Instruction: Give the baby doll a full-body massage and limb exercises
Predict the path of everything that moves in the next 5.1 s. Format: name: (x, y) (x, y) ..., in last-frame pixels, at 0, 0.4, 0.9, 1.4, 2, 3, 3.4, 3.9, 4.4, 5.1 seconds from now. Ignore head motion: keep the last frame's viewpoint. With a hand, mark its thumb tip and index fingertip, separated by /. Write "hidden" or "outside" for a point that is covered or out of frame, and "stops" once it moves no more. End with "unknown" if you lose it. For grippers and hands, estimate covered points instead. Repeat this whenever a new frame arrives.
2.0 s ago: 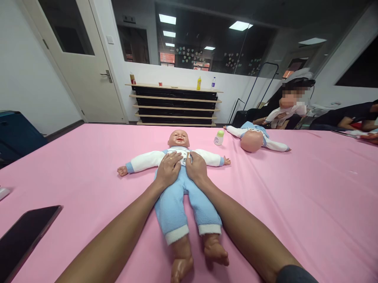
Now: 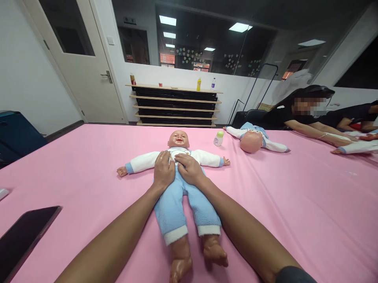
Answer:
left hand: (172, 160)/(173, 151) (176, 162)/(180, 155) (179, 162)/(183, 155) (172, 159)/(172, 150) (178, 165)/(184, 159) (173, 160)/(175, 151) (179, 164)/(185, 160) (173, 160)/(176, 152) (178, 163)/(182, 157) (174, 161)/(178, 153)
right hand: (180, 164)/(173, 159) (182, 160)/(179, 153) (190, 158)/(187, 156) (179, 164)/(173, 159) (187, 158)/(186, 156) (180, 162)/(176, 155) (187, 157)/(186, 157) (183, 164)/(177, 162) (184, 160)/(181, 154) (184, 162)/(180, 159)

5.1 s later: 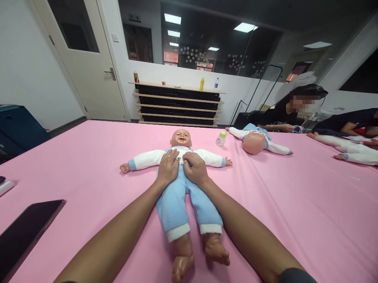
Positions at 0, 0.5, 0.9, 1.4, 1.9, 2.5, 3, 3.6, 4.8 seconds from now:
left hand: (177, 160)/(181, 152) (176, 159)/(179, 151) (183, 163)/(188, 158) (174, 157)/(175, 149) (181, 162)/(188, 157) (173, 157)/(176, 149) (182, 162)/(187, 157) (173, 157)/(176, 149) (173, 158)/(176, 149)
right hand: (187, 161)/(182, 158) (185, 160)/(180, 154) (190, 157)/(188, 155) (185, 163)/(178, 160) (192, 156)/(189, 156) (182, 163)/(177, 159) (193, 156)/(190, 152) (185, 162)/(179, 157) (187, 161)/(180, 156)

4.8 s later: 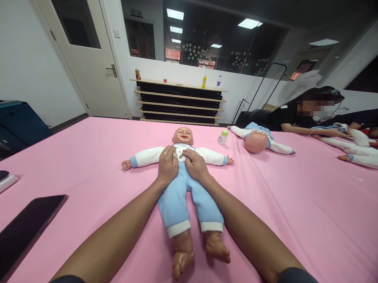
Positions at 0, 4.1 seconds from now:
right hand: (188, 159)/(181, 154) (206, 147)/(204, 144)

